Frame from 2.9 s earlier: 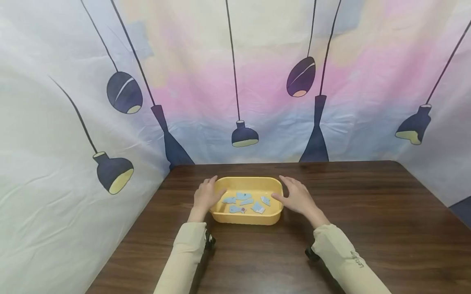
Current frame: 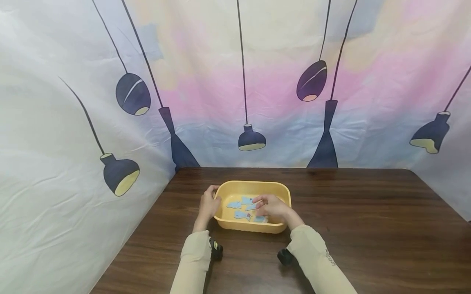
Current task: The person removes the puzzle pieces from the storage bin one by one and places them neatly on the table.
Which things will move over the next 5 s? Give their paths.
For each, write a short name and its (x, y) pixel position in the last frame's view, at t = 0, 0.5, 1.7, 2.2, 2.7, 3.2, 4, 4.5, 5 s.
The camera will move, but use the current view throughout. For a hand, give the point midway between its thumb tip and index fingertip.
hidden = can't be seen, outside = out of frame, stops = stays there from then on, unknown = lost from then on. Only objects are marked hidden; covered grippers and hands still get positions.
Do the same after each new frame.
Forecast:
light blue puzzle piece: (261, 219) (268, 207) (308, 218) stops
light blue puzzle piece with red mark: (242, 216) (242, 216) (242, 216) (242, 216) (242, 216) (241, 217) (241, 219) (242, 204) (274, 191)
right hand: (249, 209) (260, 193) (305, 205) (266, 193) (239, 207) (238, 212) (240, 218) (239, 204) (270, 191)

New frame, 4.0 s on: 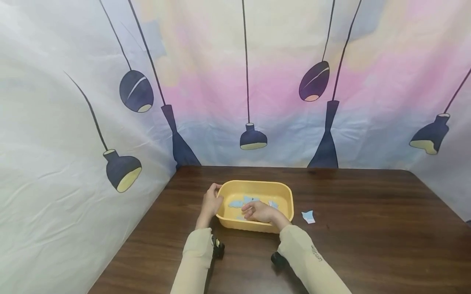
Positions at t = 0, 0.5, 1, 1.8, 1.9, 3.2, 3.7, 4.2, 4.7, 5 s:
light blue puzzle piece with red mark: (242, 217) (244, 202) (275, 190) (320, 211) (320, 211) hidden (324, 215) stops
right hand: (241, 216) (240, 202) (271, 190) (317, 210) (317, 211) (275, 188) (264, 191) (264, 196) (260, 199) (262, 199)

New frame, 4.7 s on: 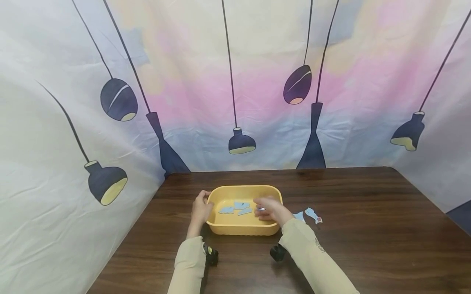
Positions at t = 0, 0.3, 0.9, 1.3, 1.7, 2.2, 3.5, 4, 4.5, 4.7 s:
light blue puzzle piece: (261, 209) (262, 209) hidden hidden hidden (313, 202) (324, 216) stops
right hand: (251, 202) (252, 203) (249, 202) (250, 194) (269, 187) (309, 199) (319, 204) (318, 201) (301, 193) (289, 190)

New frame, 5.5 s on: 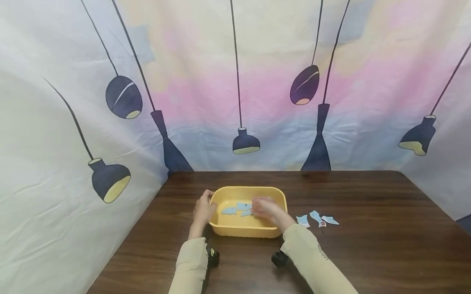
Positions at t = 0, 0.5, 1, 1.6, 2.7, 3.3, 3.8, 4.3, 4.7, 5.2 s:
light blue puzzle piece: (247, 213) (247, 213) (249, 212) (253, 209) (287, 188) (333, 205) (345, 213) (344, 216) stops
right hand: (248, 201) (246, 206) (244, 211) (245, 212) (281, 190) (330, 207) (343, 212) unknown

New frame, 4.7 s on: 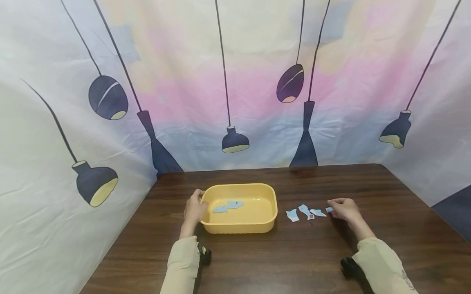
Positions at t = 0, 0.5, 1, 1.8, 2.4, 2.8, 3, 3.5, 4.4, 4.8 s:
light blue puzzle piece with dark dot: (235, 204) (235, 204) (235, 204) (235, 204) (233, 205) (232, 206) (233, 206) (235, 203) (261, 190) (287, 193)
right hand: (326, 203) (296, 193) (257, 187) (229, 198) (230, 200) (228, 205) (228, 206) (229, 202) (260, 188) (286, 192)

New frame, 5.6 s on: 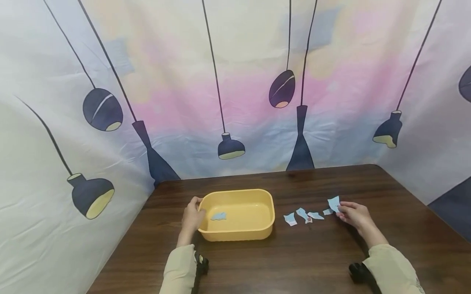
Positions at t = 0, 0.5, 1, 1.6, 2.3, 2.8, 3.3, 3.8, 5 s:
light blue puzzle piece with dark dot: (334, 204) (344, 208) stops
right hand: (335, 207) (344, 211) (343, 211) (302, 195) (232, 201) (215, 210) (212, 210) (210, 209) (211, 215)

